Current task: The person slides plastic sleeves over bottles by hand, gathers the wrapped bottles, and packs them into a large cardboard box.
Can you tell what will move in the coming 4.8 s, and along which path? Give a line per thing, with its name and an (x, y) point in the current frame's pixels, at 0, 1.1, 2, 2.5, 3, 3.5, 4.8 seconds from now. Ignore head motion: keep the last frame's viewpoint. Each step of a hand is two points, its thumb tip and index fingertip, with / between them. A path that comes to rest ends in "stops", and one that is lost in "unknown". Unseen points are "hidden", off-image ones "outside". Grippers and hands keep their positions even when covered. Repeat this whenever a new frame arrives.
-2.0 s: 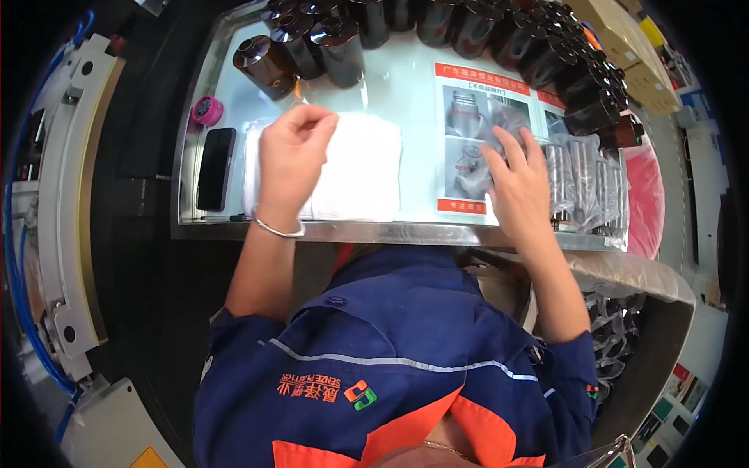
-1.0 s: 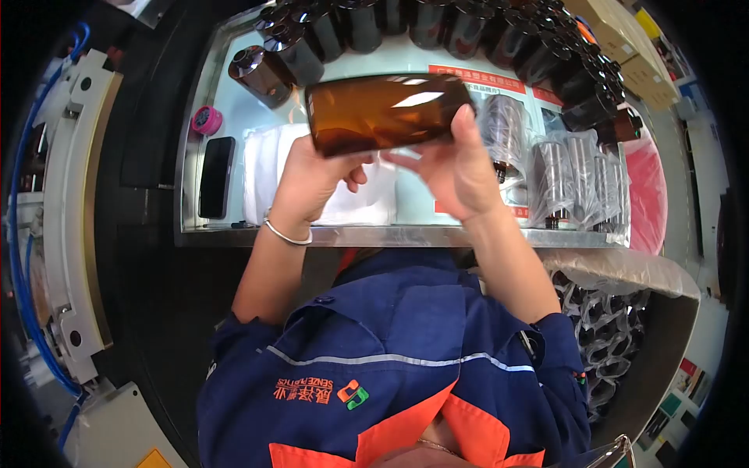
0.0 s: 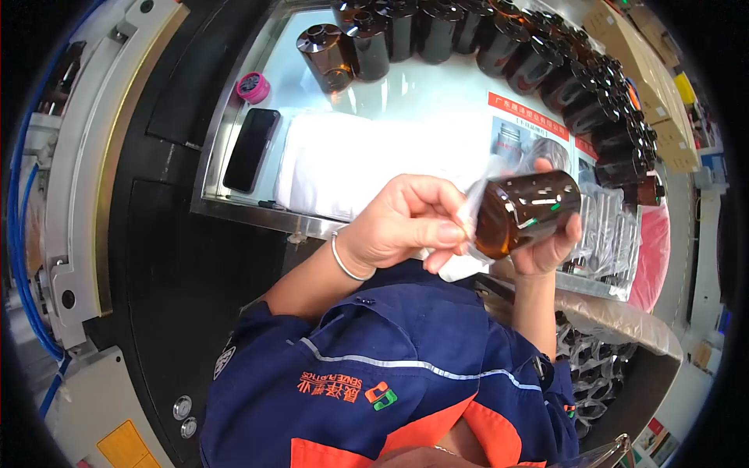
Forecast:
amber bottle: (527, 211) (533, 178) stops
amber bottle: (370, 49) (370, 49) (339, 55) (457, 113) (517, 167) (452, 135) (542, 132)
amber bottle: (326, 58) (326, 58) (326, 58) (326, 58) (326, 58) (326, 58) (467, 145)
clear plastic sleeve: (470, 222) (518, 164) stops
clear plastic sleeve: hidden hidden (347, 159) (371, 166) (447, 197) (450, 127) (544, 129)
left hand: (453, 232)/(461, 226) (393, 165)/(382, 165) (320, 165)/(324, 161) (360, 157)/(352, 156) (422, 149)/(427, 143) (421, 108)/(420, 109) (424, 161)/(422, 154)
right hand: (580, 220)/(539, 159) (388, 86)/(396, 36) (341, 71)/(341, 23) (483, 125)/(480, 92) (552, 203)/(548, 155) (441, 167)/(444, 119) (507, 153)/(481, 125)

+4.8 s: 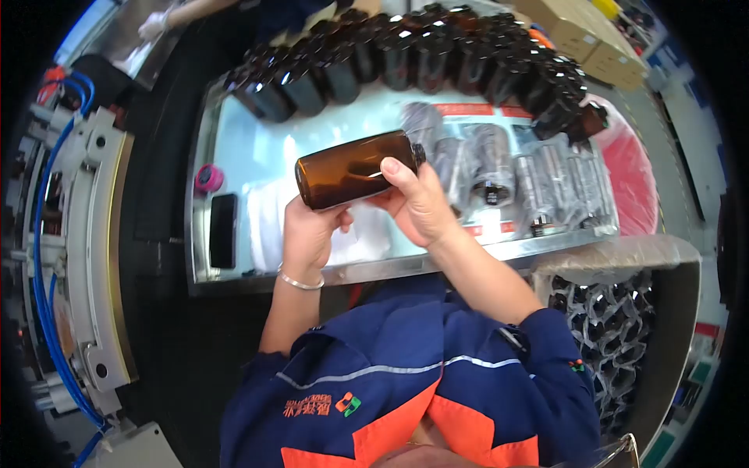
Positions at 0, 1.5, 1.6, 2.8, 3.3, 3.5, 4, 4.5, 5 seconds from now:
amber bottle in plastic sleeve: (491, 164) (482, 185) (475, 192) (604, 439) (583, 445) (579, 446) hidden hidden hidden
amber bottle: (452, 170) (452, 197) (445, 200) (611, 421) (596, 429) (596, 429) hidden hidden hidden
amber bottle: (421, 124) (413, 201) (404, 205) (622, 403) (603, 415) (603, 415) hidden hidden hidden
amber bottle: (355, 170) (366, 191) (355, 202) (634, 365) (613, 392) (613, 392) hidden hidden hidden
clear plastic sleeve: (452, 166) (440, 193) (433, 197) (611, 413) hidden hidden hidden hidden hidden
clear plastic sleeve: (421, 121) (424, 195) (417, 199) (627, 419) hidden hidden hidden hidden hidden
left hand: (344, 195)/(342, 190) (345, 177)/(372, 172) (332, 190)/(359, 182) (648, 373)/(641, 371) (617, 388)/(600, 407) (608, 357)/(598, 367) (577, 275)/(575, 271) (510, 263)/(504, 260) (316, 216)/(311, 220)
right hand: (389, 160)/(372, 146) (453, 211)/(483, 154) (467, 206)/(496, 164) (609, 457)/(615, 445) (609, 448)/(604, 453) (609, 427)/(606, 427) (601, 428)/(600, 422) (603, 426)/(602, 423) (609, 189)/(610, 168)

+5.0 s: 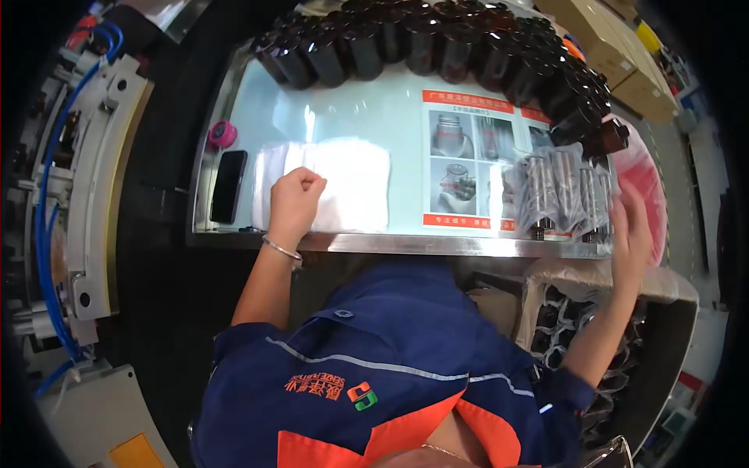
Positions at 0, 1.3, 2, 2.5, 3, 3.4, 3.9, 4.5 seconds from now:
amber bottle: hidden (443, 144) (504, 196) (481, 169) (497, 179) stops
amber bottle: hidden hidden hidden hidden (571, 120) (595, 120) (420, 160) (457, 173)
left hand: (320, 182)/(315, 185) (336, 172)/(328, 178) (412, 162)/(413, 159) (443, 208)/(446, 206) (350, 187)/(330, 183) (333, 182)/(327, 183) (381, 181)/(381, 174) (403, 194)/(400, 194)
right hand: (617, 205)/(621, 184) (451, 162)/(476, 127) (485, 234)/(527, 170) (480, 206)/(487, 173) (571, 100)/(605, 100) (585, 110)/(625, 110) (459, 154)/(427, 139) (428, 203)/(420, 175)

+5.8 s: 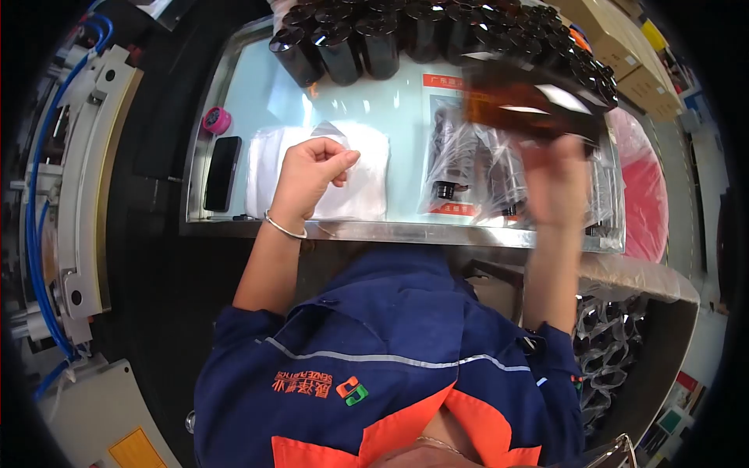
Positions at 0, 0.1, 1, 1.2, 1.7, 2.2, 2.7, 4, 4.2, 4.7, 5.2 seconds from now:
amber bottle: (532, 103) (419, 122) (442, 136) (416, 186) (471, 126) (398, 149) (387, 138) (428, 133) stops
amber bottle: hidden hidden hidden hidden hidden hidden hidden (331, 148) (297, 202) (368, 136) (368, 151)
clear plastic sleeve: (345, 152) (365, 182) (367, 95) (336, 100) (329, 122) (348, 184) (388, 130) (428, 129) stops
left hand: (354, 158)/(348, 161) (364, 157)/(363, 156) (301, 141)/(307, 130) (293, 140)/(295, 130) (292, 157)/(288, 148) (311, 155)/(307, 149) (315, 143)/(314, 140) (255, 164)/(263, 168) (262, 176)/(263, 180) (340, 154)/(342, 141) (353, 190)/(351, 186)
right hand: (548, 141)/(553, 118) (453, 137)/(451, 111) (437, 153)/(483, 92) (450, 169)/(456, 118) (504, 170)/(504, 77) (406, 191)/(429, 111) (383, 168)/(366, 133) (326, 179)/(329, 118) (306, 227)/(286, 178) (410, 133)/(377, 117) (378, 205)/(392, 133)

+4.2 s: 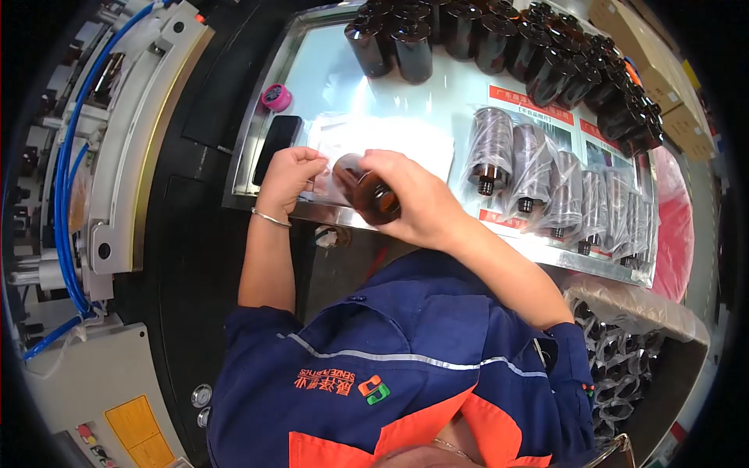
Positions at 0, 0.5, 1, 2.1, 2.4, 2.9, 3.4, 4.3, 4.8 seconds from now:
amber bottle: (564, 193) (564, 193) (564, 193) (550, 189) (555, 191) (617, 300) (609, 433) hidden hidden
amber bottle: (530, 167) (530, 167) (530, 167) (527, 164) (533, 172) (623, 270) (630, 415) hidden hidden
amber bottle: (490, 149) (490, 149) (490, 149) (488, 139) (493, 137) (605, 214) (645, 394) (647, 389) hidden
amber bottle: (367, 190) (445, 137) (447, 151) (447, 107) (452, 104) (583, 150) (665, 365) (661, 364) hidden
amber bottle in plastic sleeve: (592, 209) (592, 209) (592, 209) (583, 194) (585, 196) (632, 309) (597, 456) hidden hidden
clear plastic sleeve: (490, 144) (490, 144) (490, 144) (486, 135) (487, 132) (597, 201) (646, 393) hidden hidden
left hand: (326, 158)/(325, 163) (418, 149)/(422, 136) (437, 185)/(435, 181) (419, 88)/(453, 95) (485, 104)/(514, 118) (586, 169)/(599, 191) (679, 348)/(670, 373) (619, 326)/(610, 318) (386, 178)/(387, 174)
right hand: (373, 216)/(366, 162) (498, 141)/(462, 120) (451, 205)/(482, 139) (597, 201)/(578, 186) (595, 204)/(569, 181) (643, 351)/(648, 310) outside/(611, 455) (637, 425)/(644, 425) (661, 343)/(662, 340)

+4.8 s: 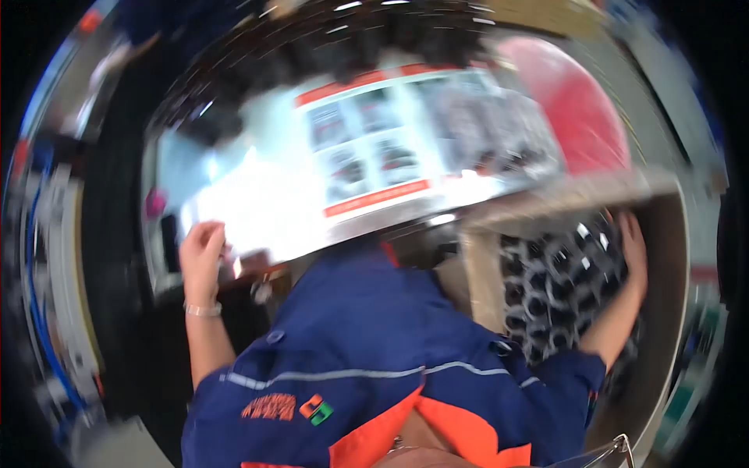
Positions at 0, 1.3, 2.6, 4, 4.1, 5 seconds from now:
amber bottle: hidden (225, 142) (330, 155) (384, 142) stops
amber bottle: hidden hidden hidden (279, 158) (306, 141) (368, 135)
left hand: (220, 231)/(222, 227) (223, 208)/(224, 213) (251, 187)/(253, 188) (244, 186)/(246, 183) (233, 186)/(238, 182) (242, 218)/(231, 220)
right hand: (622, 217)/(624, 213) (239, 133)/(259, 106) (357, 184)/(326, 154) (277, 133)/(259, 139) (302, 126)/(283, 124) (329, 78)/(348, 36)

